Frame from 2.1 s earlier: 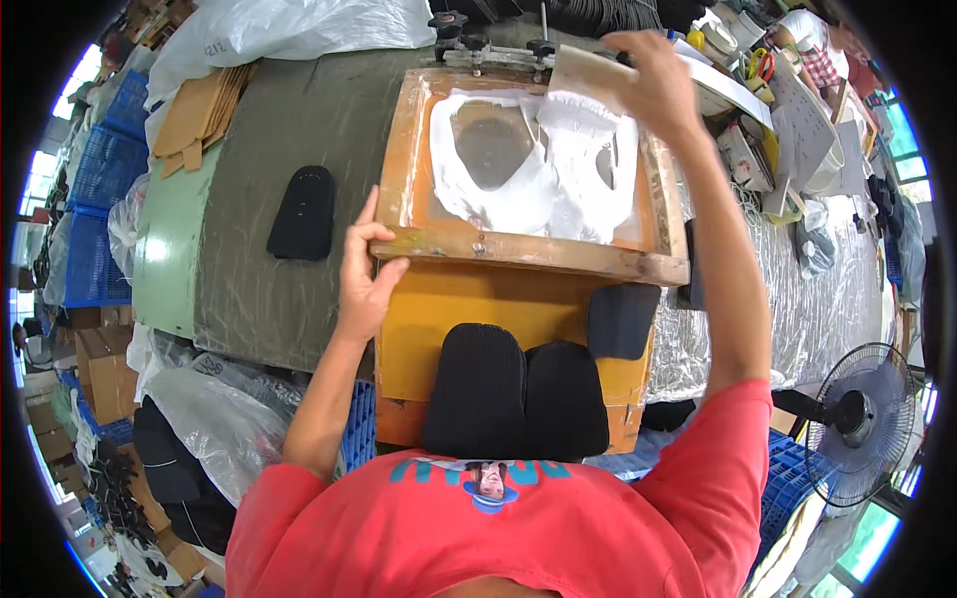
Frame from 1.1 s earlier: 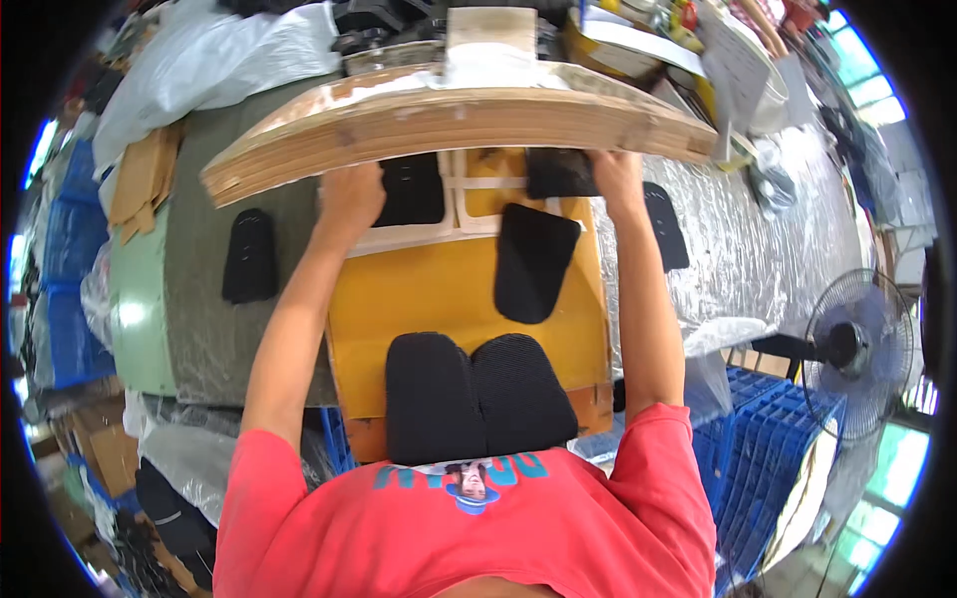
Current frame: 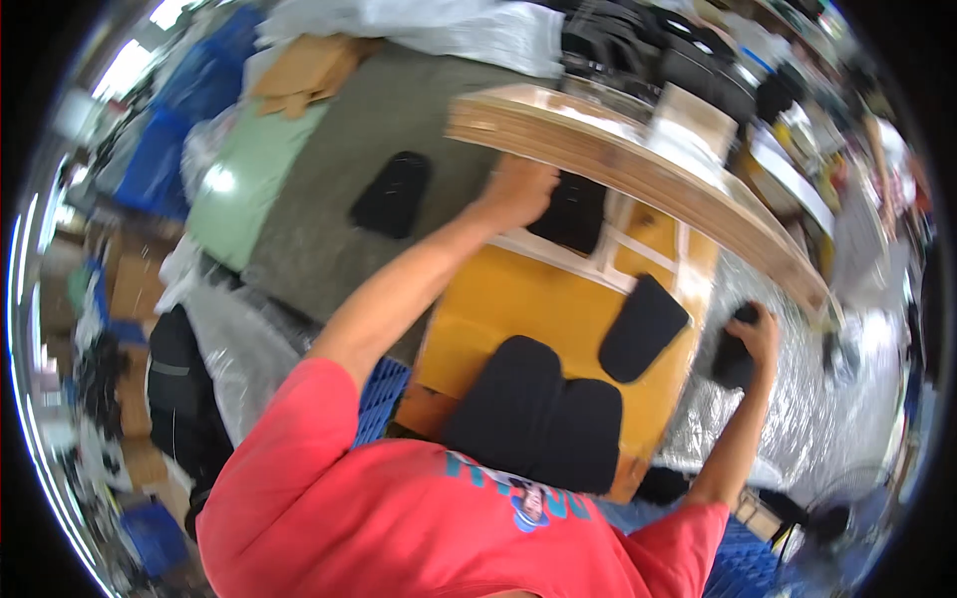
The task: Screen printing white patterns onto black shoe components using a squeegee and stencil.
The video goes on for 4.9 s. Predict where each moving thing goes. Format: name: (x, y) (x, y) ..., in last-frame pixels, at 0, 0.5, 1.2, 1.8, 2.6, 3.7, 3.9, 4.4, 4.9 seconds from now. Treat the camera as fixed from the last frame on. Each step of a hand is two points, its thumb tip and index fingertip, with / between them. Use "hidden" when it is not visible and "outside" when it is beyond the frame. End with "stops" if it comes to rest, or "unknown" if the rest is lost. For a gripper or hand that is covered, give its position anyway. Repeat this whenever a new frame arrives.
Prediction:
black fabric shoe piece: (571, 212) (372, 186) (380, 208) (393, 192) stops
black fabric shoe piece: (641, 327) (641, 327) (646, 344) (647, 252) (630, 246) stops
left hand: (544, 178)/(552, 170) (355, 165)/(357, 148) (441, 192)/(438, 161) (496, 325)/(520, 287) (508, 380)/(544, 345) (431, 190)/(431, 164) (426, 190)/(429, 165) (426, 184)/(425, 159) (421, 181)/(421, 155)
right hand: (731, 327)/(751, 302) (679, 344)/(677, 297) (646, 346)/(650, 322) (671, 221)/(682, 199) (614, 249)/(639, 206) stops

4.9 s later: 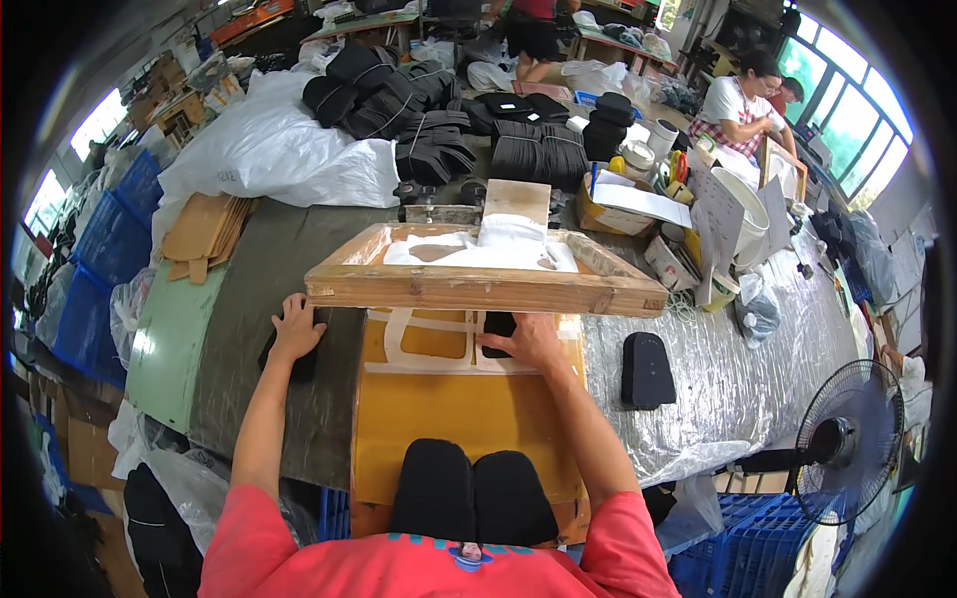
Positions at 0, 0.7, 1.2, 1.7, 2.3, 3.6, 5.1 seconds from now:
wooden screen printing frame: (486, 266) (486, 266) (486, 266) (486, 266) (486, 266) (486, 266) (460, 318)
wooden squeegee: (514, 215) (514, 215) (514, 215) (514, 215) (514, 215) (514, 215) (503, 314)
black fabric shoe piece: hidden hidden (433, 493) (434, 487) (451, 329) (432, 328) (432, 328)
left hand: (317, 328)/(312, 305) (336, 338)/(329, 303) (432, 479)/(439, 447) (414, 453)/(423, 441) (443, 306)/(445, 290) (354, 277)/(358, 268) (373, 383)/(373, 373)
right hand: (479, 339)/(497, 294) (482, 331)/(501, 289) (485, 332)/(496, 294) (479, 337)/(497, 285) (488, 334)/(505, 295) (506, 324)/(517, 295) (522, 322)/(517, 305)

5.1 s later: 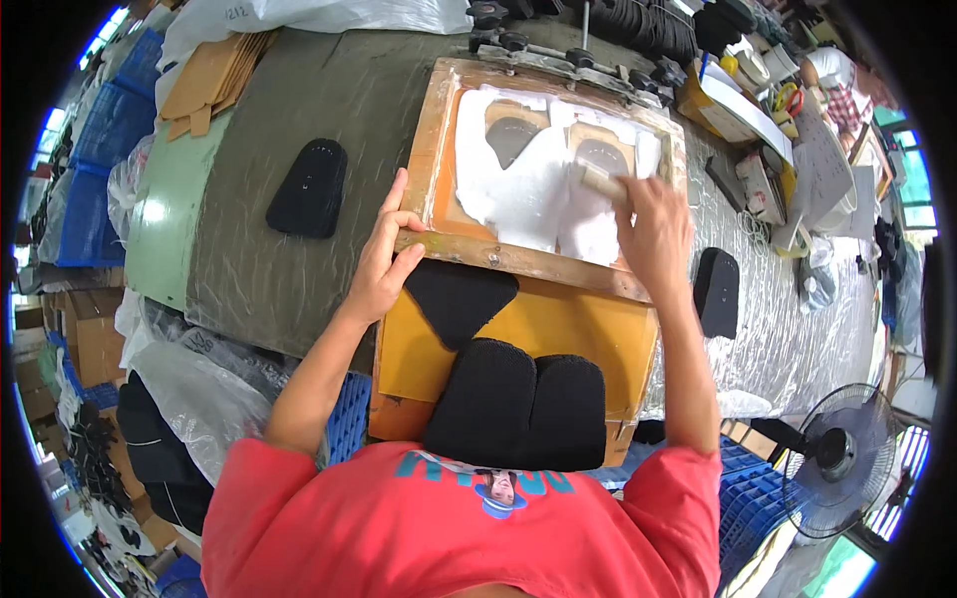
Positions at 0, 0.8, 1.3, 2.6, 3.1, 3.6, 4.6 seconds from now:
wooden screen printing frame: (549, 176) (558, 175) (576, 111) stops
wooden squeegee: (604, 185) (585, 96) (604, 51) stops
black fabric shoe piece: hidden hidden (600, 206) (723, 292) (723, 282) (722, 296) (722, 296)
black fabric shoe piece: (508, 181) (508, 181) (508, 181) (475, 170) (251, 188) (312, 188) (314, 186)
black fabric shoe piece: (461, 299) (461, 299) (461, 299) (461, 299) (461, 299) (461, 299) (531, 252)
left hand: (417, 243)/(418, 231) (434, 246)/(435, 229) (352, 101)/(387, 60) (433, 144)/(429, 124) (234, 197)/(232, 178) (277, 186)/(290, 166) (502, 236)/(522, 180)
right hand: (622, 201)/(621, 179) (616, 100)/(613, 87) (706, 333)/(695, 318) (742, 293)/(752, 277) (706, 306)/(751, 284) (562, 284)/(568, 247) (576, 231)/(564, 214)

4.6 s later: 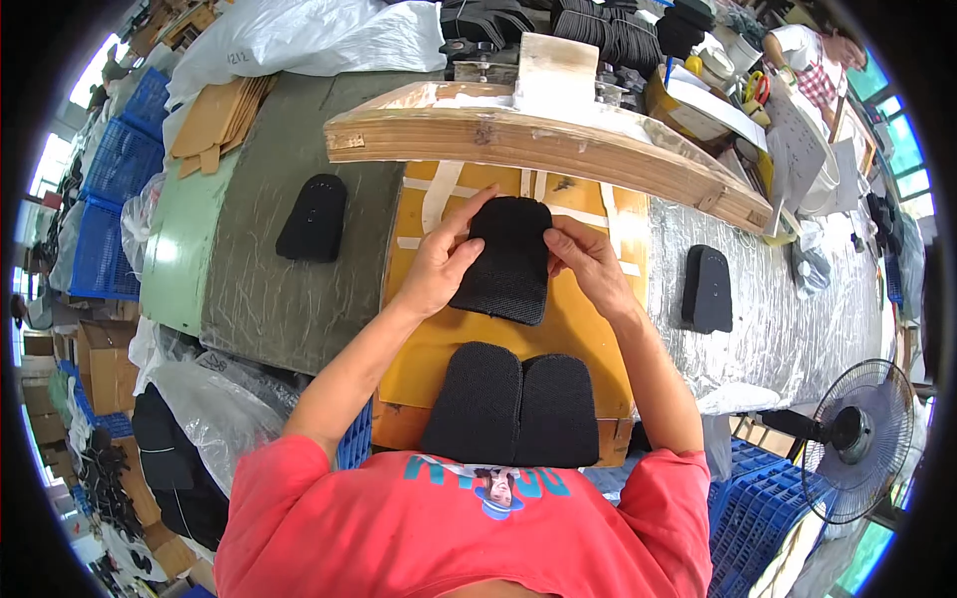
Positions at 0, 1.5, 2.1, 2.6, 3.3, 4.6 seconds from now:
black fabric shoe piece: (504, 259) (486, 205) (502, 205) (501, 207) (502, 207) (477, 198)
left hand: (478, 248)/(490, 196) (462, 180)/(468, 156) (507, 198)/(494, 160) (512, 204)/(508, 165) (518, 214)/(506, 161) (317, 134)/(349, 100)
right hand: (543, 237)/(534, 224) (538, 207)/(563, 163) (538, 212)/(564, 164) (552, 211)/(571, 173) (546, 224)/(574, 172) (564, 209)/(583, 179)

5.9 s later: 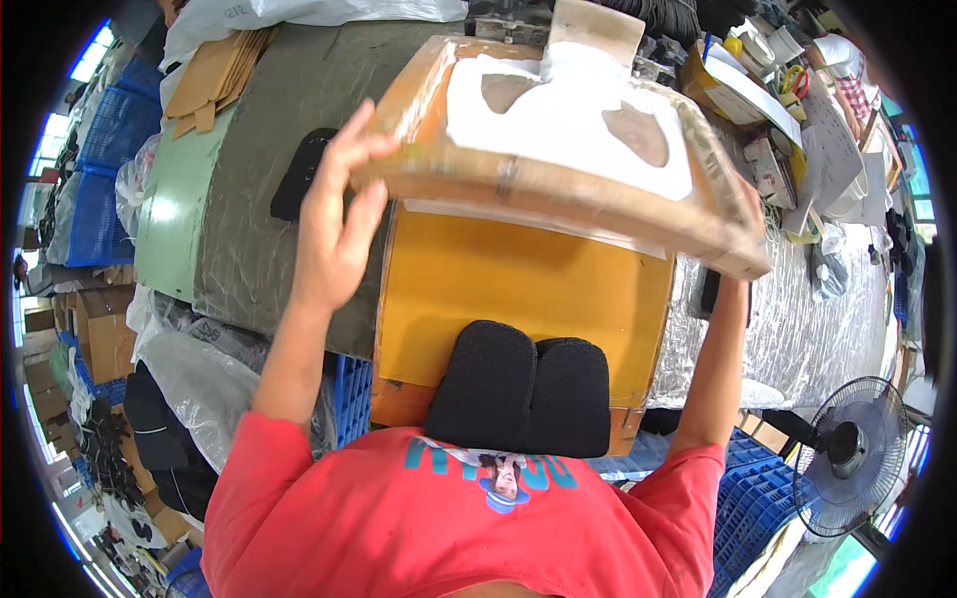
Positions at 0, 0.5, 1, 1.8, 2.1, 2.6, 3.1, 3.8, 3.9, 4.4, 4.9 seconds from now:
wooden screen printing frame: (565, 147) (549, 157) (542, 154) (525, 147) (527, 139) (580, 85) (571, 94) stops
wooden squeegee: (592, 42) (581, 78) (604, 124) (556, 117) (591, 30) stops
black fabric shoe piece: (500, 164) (500, 164) (500, 164) (500, 164) (500, 164) (500, 164) (513, 167) (359, 158) (286, 152) (310, 180) (356, 117)
black fabric shoe piece: hidden hidden hidden hidden hidden (606, 184) (603, 187) (731, 275) (734, 276) (725, 271) (732, 278)
left hand: (376, 186)/(390, 146) (406, 236)/(417, 231) (407, 235)/(419, 228) (411, 244)/(414, 231) (383, 219)/(378, 187) (330, 89)/(347, 55) (484, 147)/(484, 121) (322, 139)/(315, 108) (264, 158)/(261, 135) (287, 175)/(297, 157) (442, 288)/(469, 245)
right hand: (723, 196)/(730, 171) (593, 87)/(595, 68) (638, 132)/(634, 121) (588, 130)/(579, 114) (649, 31)/(641, 1) (660, 197)/(652, 177) (627, 172)/(638, 163) (750, 276)/(759, 261) (756, 277)/(770, 268) (715, 285)/(760, 258) (588, 390)/(598, 342)

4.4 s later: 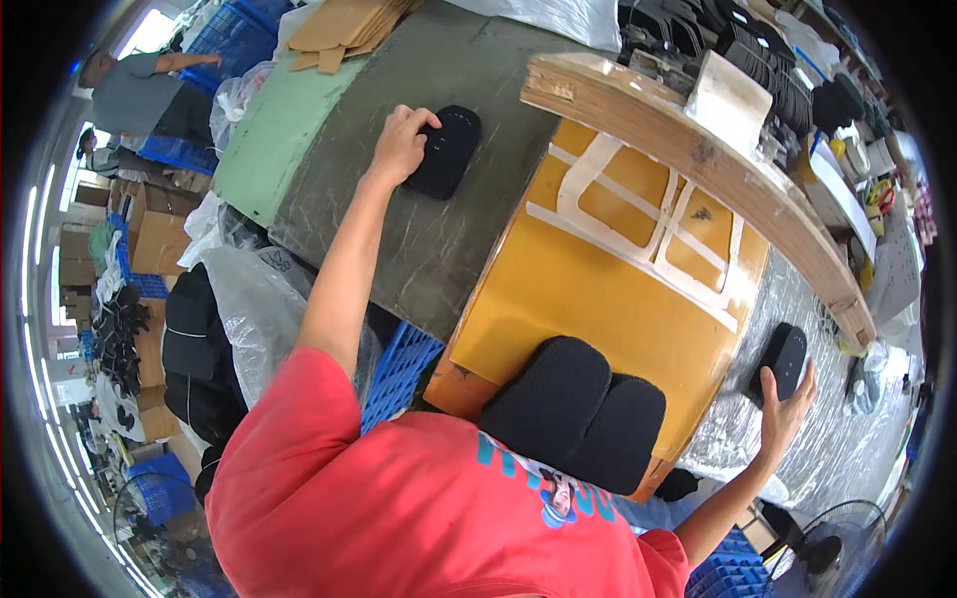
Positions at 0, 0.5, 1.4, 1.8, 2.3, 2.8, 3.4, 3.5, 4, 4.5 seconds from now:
wooden screen printing frame: (700, 152) (700, 152) (700, 152) (700, 152) (700, 152) (700, 152) (700, 152) (700, 152) (728, 169) (676, 208)
black fabric shoe piece: (443, 149) (521, 87) stops
black fabric shoe piece: (782, 362) (800, 370) stops
black fabric shoe piece: (619, 434) (604, 432) (687, 241) (677, 228) (681, 233) (680, 234) (684, 232) (684, 232) (691, 234) hidden
black fabric shoe piece: (547, 401) (547, 401) (544, 399) (558, 262) (630, 204) (637, 209) (642, 208) (641, 208) (629, 196) hidden
left hand: (416, 138)/(432, 124) (550, 293)/(587, 263) (543, 379)/(575, 368) (557, 225)/(578, 177) (642, 178)/(645, 157) (647, 205)/(656, 170) (643, 230)/(660, 181) (642, 229)/(660, 180) (496, 41)/(530, 17) (534, 231)/(542, 218)
right hand: (771, 372)/(815, 359) (640, 430)/(667, 388) (705, 212)/(722, 193) (687, 215)/(715, 193) (668, 243)/(714, 197) (681, 229)/(710, 202) (671, 240)/(720, 200) (671, 240)/(719, 202) (689, 239)/(726, 204) (785, 180)/(802, 152)

